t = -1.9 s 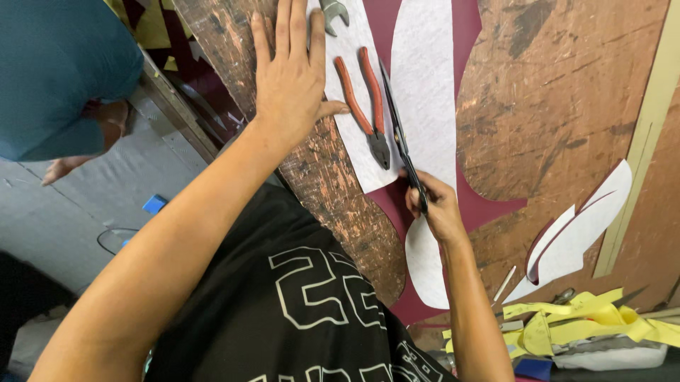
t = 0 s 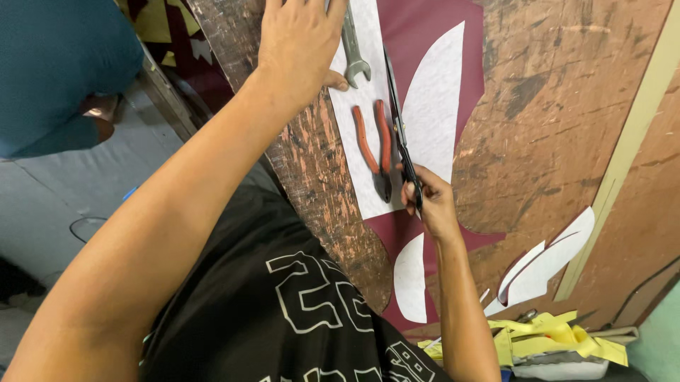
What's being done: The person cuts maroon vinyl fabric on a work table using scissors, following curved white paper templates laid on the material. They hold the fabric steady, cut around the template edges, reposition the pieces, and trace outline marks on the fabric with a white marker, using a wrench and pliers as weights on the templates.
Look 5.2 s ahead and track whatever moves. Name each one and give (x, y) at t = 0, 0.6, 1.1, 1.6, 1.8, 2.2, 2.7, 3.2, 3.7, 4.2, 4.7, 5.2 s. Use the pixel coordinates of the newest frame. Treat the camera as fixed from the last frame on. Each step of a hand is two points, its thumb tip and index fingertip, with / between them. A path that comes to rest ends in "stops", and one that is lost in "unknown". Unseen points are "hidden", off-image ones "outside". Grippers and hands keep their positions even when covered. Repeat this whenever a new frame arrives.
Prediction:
black tailor scissors: (401, 136) (400, 119) (397, 105) (395, 88) (391, 75) (390, 65) (388, 54) (386, 43) (384, 38) (458, 103) (450, 242) (442, 264)
steel open-ended wrench: (350, 37) (350, 37) (350, 37) (350, 37) (350, 37) (350, 37) (350, 37) (350, 37) (350, 37) (343, 41) (386, 79) (431, 169)
orange-handled pliers: (375, 154) (375, 154) (375, 154) (375, 154) (375, 154) (375, 154) (375, 154) (375, 154) (375, 154) (375, 154) (375, 154) (382, 174)
left hand: (343, 90)/outside (344, 93)/outside (345, 96)/outside (347, 100)/outside (348, 104)/outside (346, 106)/outside (346, 111)/outside (346, 108)/outside (343, 106)/outside (323, 53)/(338, 15) (341, 67)/(368, 61) (373, 135)/(392, 131)
right hand: (405, 183)/(400, 168) (406, 171)/(399, 155) (404, 162)/(397, 147) (401, 151)/(395, 137) (398, 142)/(391, 126) (396, 137)/(391, 123) (394, 127)/(390, 114) (389, 120)/(386, 106) (386, 115)/(382, 103) (435, 161)/(426, 147) (409, 266)/(402, 251) (396, 267)/(397, 258)

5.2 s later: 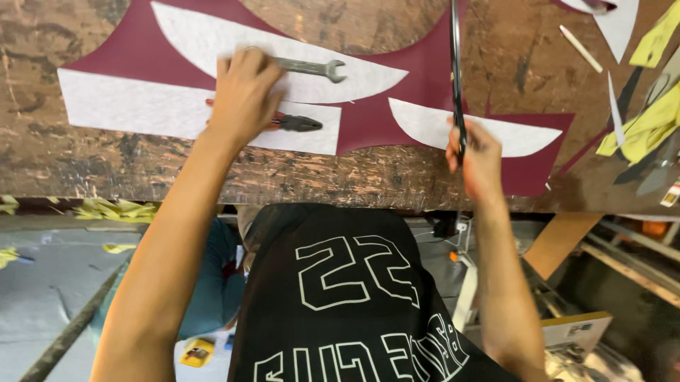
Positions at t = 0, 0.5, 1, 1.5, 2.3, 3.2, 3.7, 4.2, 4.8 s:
black tailor scissors: (457, 80) (513, 50) (562, 156) (553, 112) (491, 20) stops
orange-handled pliers: (278, 121) (307, 111) (470, 143) (467, 138) stops
rectangular white paper template: (191, 111) (191, 111) (191, 111) (199, 114) (235, 148) outside outside outside outside
rectangular maroon vinyl strip: hidden hidden hidden hidden (348, 129) hidden hidden hidden outside
white marker pen: (580, 49) (580, 49) (580, 49) (580, 49) (580, 49) (580, 49) (580, 49) (580, 49) (567, 55)
left hand: (285, 99)/(285, 78) (287, 123)/(290, 104) (434, 138)/(448, 127) (261, 108)/(271, 86) (278, 147)/(277, 115) outside outside (343, 2)/outside (337, 37)/(335, 32)
right hand: (453, 130)/(449, 122) (490, 68)/(502, 55) (520, 182)/(527, 177) (515, 130)/(533, 113) (340, 176)/(349, 130) outside (326, 88)/(324, 90) (359, 121)/(361, 103) (557, 58)/(575, 45)

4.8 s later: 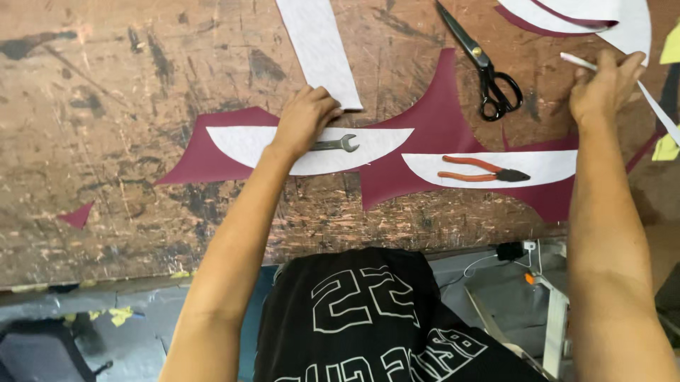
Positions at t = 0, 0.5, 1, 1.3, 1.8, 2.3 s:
rectangular white paper template: (317, 42) (318, 55) (309, 24) hidden hidden hidden
rectangular maroon vinyl strip: (345, 110) (332, 104) (332, 104) (323, 88) stops
white marker pen: (584, 64) (515, 108) (396, 154) (393, 124) (356, 127) (351, 137)
left hand: (347, 107)/(345, 103) (338, 105)/(341, 99) (268, 41)/(269, 27) (343, 123)/(331, 85) (333, 120)/(329, 81) (331, 122)/(328, 83)
right hand: (578, 65)/(594, 49) (510, 102)/(519, 89) (400, 146)/(388, 133) (391, 112)/(378, 108) (350, 118)/(345, 111) (347, 126)/(343, 120)

